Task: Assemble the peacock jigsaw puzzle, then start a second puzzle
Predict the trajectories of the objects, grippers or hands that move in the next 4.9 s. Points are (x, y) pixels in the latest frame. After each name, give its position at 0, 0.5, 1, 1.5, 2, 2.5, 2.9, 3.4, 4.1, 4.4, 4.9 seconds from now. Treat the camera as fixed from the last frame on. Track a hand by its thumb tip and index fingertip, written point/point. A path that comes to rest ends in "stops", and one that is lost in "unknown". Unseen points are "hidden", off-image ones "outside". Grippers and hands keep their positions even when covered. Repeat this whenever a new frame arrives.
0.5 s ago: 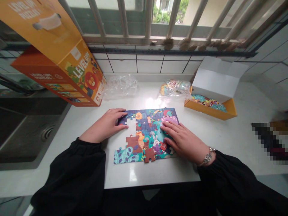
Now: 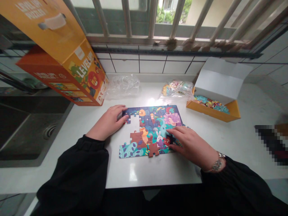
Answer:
navy puzzle piece with red fox: (170, 141) (170, 140) (146, 124) (130, 124) (125, 126) stops
red and teal puzzle piece: (170, 110) (170, 110) (170, 110) (170, 110) (170, 110) (170, 110) (170, 110) (165, 114) (165, 114) (162, 115) (140, 127)
left hand: (128, 117)/(129, 110) (123, 113)/(126, 113) (139, 126)/(138, 119) (132, 124)/(129, 122) (126, 127)/(123, 124) (127, 124)/(124, 123) (127, 125)/(123, 122) (127, 124)/(123, 122) (126, 121)/(123, 122) (125, 118)/(123, 119) (142, 131)/(141, 128)
right hand: (170, 144)/(166, 133) (170, 143)/(170, 138) (150, 128)/(149, 121) (163, 114)/(164, 113) (166, 116)/(167, 110) (167, 115)/(167, 112) (166, 115)/(167, 113) (167, 115)/(167, 112) (166, 115)/(168, 109) (164, 117)/(166, 110) (147, 135)/(147, 123)

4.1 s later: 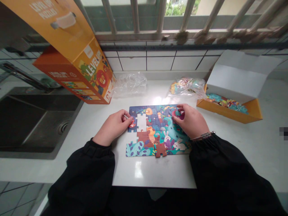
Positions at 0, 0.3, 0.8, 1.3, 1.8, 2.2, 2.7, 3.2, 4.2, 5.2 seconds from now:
red and teal puzzle piece: (177, 113) (175, 114) (154, 128) (138, 133) (130, 139) (130, 138) stops
left hand: (133, 119)/(130, 120) (133, 116)/(130, 117) (149, 130)/(148, 126) (138, 128)/(139, 125) (131, 133)/(130, 132) (131, 133)/(127, 132) (130, 133)/(127, 133) (132, 133)/(127, 133) (136, 141)/(127, 134) (135, 131)/(126, 132)
right hand: (174, 114)/(176, 108) (172, 116)/(175, 108) (154, 134)/(155, 122) (157, 127)/(157, 119) (161, 123)/(160, 118) (160, 123)/(159, 119) (161, 123)/(159, 120) (161, 124)/(159, 120) (160, 124)/(159, 123) (161, 124)/(159, 124)

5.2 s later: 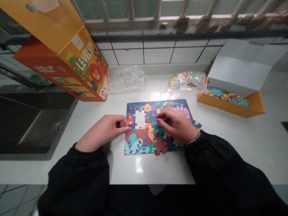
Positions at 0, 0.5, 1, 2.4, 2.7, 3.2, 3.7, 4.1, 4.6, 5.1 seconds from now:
left hand: (133, 129)/(124, 130) (134, 132)/(130, 133) (134, 133)/(134, 135) (126, 132)/(132, 126) (130, 134)/(132, 130) (130, 135)/(133, 129) (132, 135)/(133, 129) (135, 138)/(132, 130) (131, 117)/(130, 112) (133, 117)/(129, 110)
right hand: (160, 121)/(158, 121) (160, 121)/(159, 121) (160, 120)/(159, 121) (158, 123)/(158, 124) (158, 123)/(158, 124) (158, 124)/(158, 124) (157, 126)/(157, 126) (148, 147)/(139, 144) (147, 148)/(138, 143) (141, 157)/(131, 143)

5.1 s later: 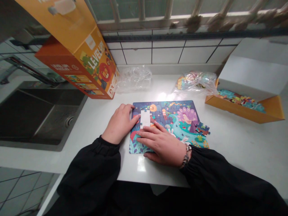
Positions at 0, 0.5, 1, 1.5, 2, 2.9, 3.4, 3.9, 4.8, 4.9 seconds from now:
brown puzzle piece: hidden hidden (165, 147) (165, 143) (167, 116) (148, 107) (140, 103) stops
dark blue patterned puzzle piece: (203, 129) (203, 129) (203, 129) (203, 129) (206, 129) (211, 128) (152, 108) (150, 110) stops
left hand: (138, 115)/(135, 108) (137, 127)/(136, 111) (145, 122)/(142, 109) (153, 131)/(147, 110) (165, 109)/(163, 105) (147, 107)/(147, 102) (140, 103)/(138, 97) (143, 101)/(139, 98) stops
right hand: (145, 155)/(136, 141) (147, 148)/(143, 142) (165, 141)/(165, 131) (164, 147)/(165, 143) (171, 117)/(168, 112) (207, 132)/(212, 128) (157, 109)/(156, 103) (154, 110)/(152, 107) (150, 115)/(150, 116) (152, 114)/(149, 115)

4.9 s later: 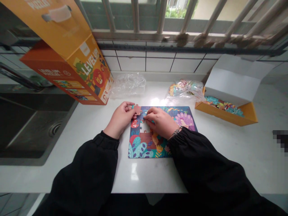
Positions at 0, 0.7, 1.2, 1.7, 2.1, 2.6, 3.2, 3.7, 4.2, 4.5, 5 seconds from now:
peacock jigsaw puzzle: (162, 131) (162, 131) (162, 131) (162, 131) (162, 131) (162, 131) (162, 131) (163, 133) (163, 135) (158, 134) (147, 126)
navy puzzle piece with red fox: (135, 124) hidden hidden hidden hidden hidden hidden hidden hidden (127, 126) (119, 120)
brown puzzle piece: (137, 110) (144, 119) (144, 125) (144, 128) (144, 128) (144, 128) hidden hidden hidden hidden hidden
left hand: (140, 109)/(135, 106) (145, 117)/(143, 117) (141, 120)/(141, 120) (144, 129)/(142, 123) (144, 130)/(143, 123) (141, 128)/(142, 124) (153, 127)/(153, 114) (154, 126)/(150, 113) (155, 137)/(144, 119) (153, 152)/(148, 128) (149, 144)/(140, 119)
right hand: (147, 120)/(144, 122) (149, 117)/(146, 115) (149, 122)/(148, 124) (146, 127)/(147, 125) (146, 129)/(147, 127) (147, 126)/(148, 125) (156, 116)/(151, 109) (164, 126)/(169, 112) (176, 135)/(179, 120) (168, 134)/(172, 118) (156, 128)/(163, 112)

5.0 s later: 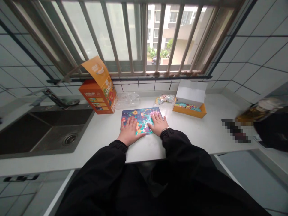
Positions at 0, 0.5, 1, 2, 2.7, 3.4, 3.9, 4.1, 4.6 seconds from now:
peacock jigsaw puzzle: (142, 121) (138, 116) (139, 110) (138, 105) stops
navy puzzle piece with red fox: (124, 119) (122, 115) (124, 109) (125, 105) stops
clear bag of puzzle pieces: (165, 99) (165, 99) (165, 99) (154, 102) (157, 106) (155, 107) stops
empty clear plastic bag: (128, 100) (128, 100) (133, 96) stops
left hand: (144, 133)/(137, 119) (141, 125)/(134, 114) (140, 120)/(135, 109) (140, 119)/(137, 110) (141, 117)/(138, 110) (144, 116)/(143, 112) (146, 116)/(143, 108) (149, 123)/(146, 111) (146, 120)/(146, 112)
right hand: (148, 123)/(152, 114) (144, 116)/(148, 109) (152, 109)/(153, 105) (148, 109)/(144, 106) (153, 111)/(153, 106) unknown

